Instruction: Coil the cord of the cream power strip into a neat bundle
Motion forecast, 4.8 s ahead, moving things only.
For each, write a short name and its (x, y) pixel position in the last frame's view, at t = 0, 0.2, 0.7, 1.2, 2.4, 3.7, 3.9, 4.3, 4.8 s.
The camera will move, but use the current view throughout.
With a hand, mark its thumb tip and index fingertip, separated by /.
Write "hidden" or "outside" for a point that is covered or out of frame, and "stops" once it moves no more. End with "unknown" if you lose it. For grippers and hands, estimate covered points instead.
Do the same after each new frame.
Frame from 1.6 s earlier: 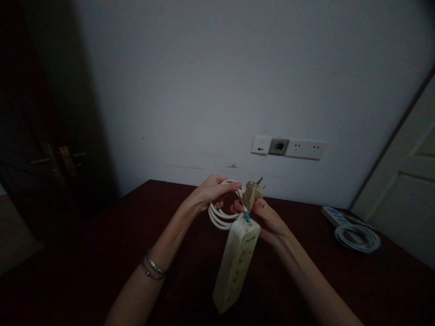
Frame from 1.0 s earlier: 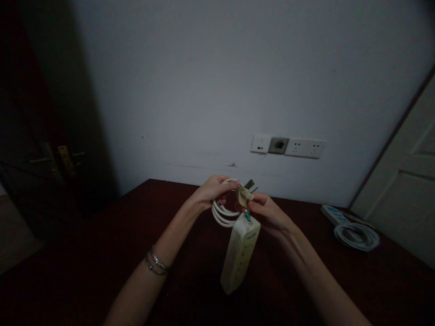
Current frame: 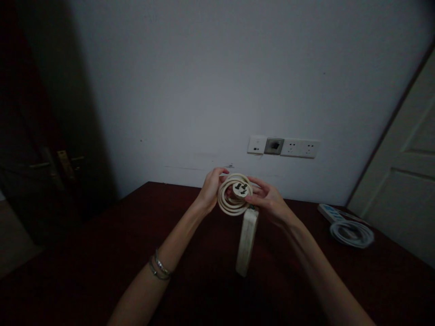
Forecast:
cream power strip with cord: (247, 237) (249, 235) (241, 228) (241, 228) (234, 232) (237, 235) (248, 239) (245, 241) (241, 239)
left hand: (227, 171)/(228, 174) (231, 186)/(235, 173) (236, 190)/(238, 186) (236, 186)/(235, 184) (242, 189)/(240, 183) (246, 193)/(240, 186) (250, 198)/(244, 190) (241, 185)/(240, 184) (237, 187)/(237, 184)
right hand: (245, 198)/(244, 179) (248, 196)/(246, 178) (253, 192)/(253, 175) (251, 194)/(250, 178) (248, 195)/(249, 184) (252, 191)/(259, 183) (256, 189)/(265, 182) (246, 188)/(253, 183) (246, 195)/(248, 185)

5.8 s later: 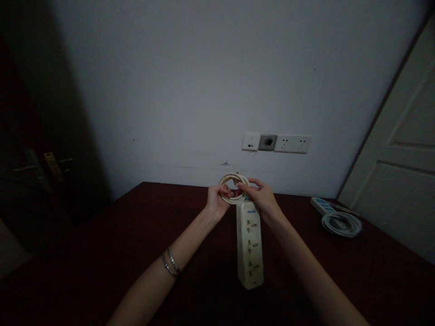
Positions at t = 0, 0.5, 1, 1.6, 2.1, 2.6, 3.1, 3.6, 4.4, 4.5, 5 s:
cream power strip with cord: (249, 238) (239, 234) (230, 227) (240, 222) (252, 231) (257, 236) (259, 240) (266, 241) (271, 245) (271, 244) (259, 243)
left hand: (227, 192)/(223, 191) (224, 185)/(222, 182) (220, 183)/(220, 179) (213, 178)/(213, 174) (225, 186)/(226, 184) (228, 186)/(228, 183) (232, 186)/(230, 181) (224, 172)/(230, 188) (229, 184)/(232, 193) (231, 186)/(234, 194) (226, 184)/(224, 191)
right hand: (239, 184)/(242, 181) (242, 185)/(236, 182) (234, 191)/(232, 187) (235, 207)/(230, 198) (236, 195)/(233, 202) (236, 190)/(230, 192) (237, 188)/(237, 195) (240, 187)/(240, 194) (235, 199)/(233, 202) (235, 199)/(233, 203) (235, 198)/(234, 208)

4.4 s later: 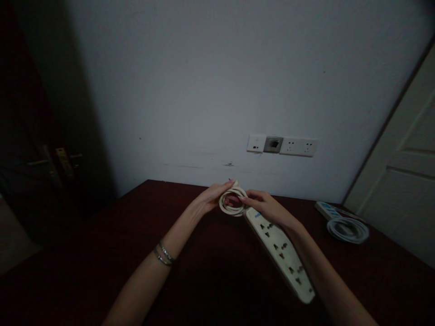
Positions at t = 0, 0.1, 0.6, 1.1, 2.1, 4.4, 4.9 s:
cream power strip with cord: (277, 246) (276, 246) (264, 244) (254, 250) (242, 244) (323, 236) (323, 236)
left hand: (235, 184)/(238, 193) (237, 186)/(239, 195) (231, 184)/(229, 191) (235, 186)/(226, 196) (232, 185)/(229, 198) (318, 233)/(319, 228) (318, 229)/(314, 230)

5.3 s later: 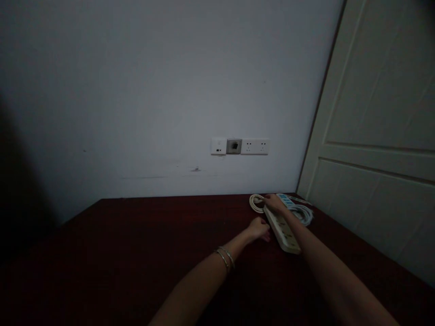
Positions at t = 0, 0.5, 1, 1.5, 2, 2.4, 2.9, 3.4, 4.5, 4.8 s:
left hand: (269, 227)/(269, 225) (233, 217)/(237, 215) (175, 220)/(179, 217) (181, 223)/(181, 222) stops

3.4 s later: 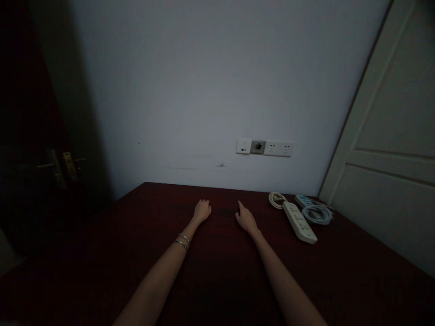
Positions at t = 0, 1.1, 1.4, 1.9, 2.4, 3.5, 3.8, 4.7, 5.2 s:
cream power strip with cord: (298, 221) (298, 221) (297, 222) (296, 219) (297, 220) (241, 227) (239, 230) stops
right hand: (237, 213)/(239, 202) (288, 209)/(292, 204) (286, 214)/(293, 209) (287, 211)/(294, 205) (287, 211)/(294, 203) (236, 225)/(238, 207) (235, 227)/(236, 210) (245, 212)/(247, 202) (313, 204)/(322, 199)

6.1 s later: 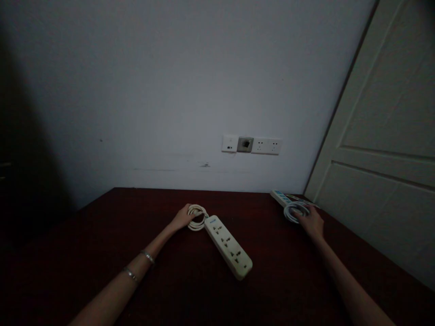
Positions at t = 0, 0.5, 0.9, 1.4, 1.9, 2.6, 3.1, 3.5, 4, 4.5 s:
cream power strip with cord: (226, 244) (227, 244) (227, 245) (228, 245) (225, 253) stops
white and blue power strip: (290, 206) (227, 202) (224, 202) stops
left hand: (196, 215)/(196, 209) (196, 216)/(196, 210) (196, 217)/(196, 211) (195, 214)/(197, 210) (195, 212)/(199, 206) (198, 216)/(200, 207) (197, 215)/(199, 206) (194, 215)/(196, 203) (194, 214)/(198, 205) (189, 213)/(193, 198)
right hand: (293, 210)/(302, 206) (232, 206)/(234, 198) (229, 205)/(232, 198) (229, 204)/(229, 198) (202, 219)/(200, 213) (202, 217)/(202, 215) (201, 217)/(202, 215) (202, 218)/(201, 216) (202, 217)/(201, 216) (200, 221)/(199, 218)

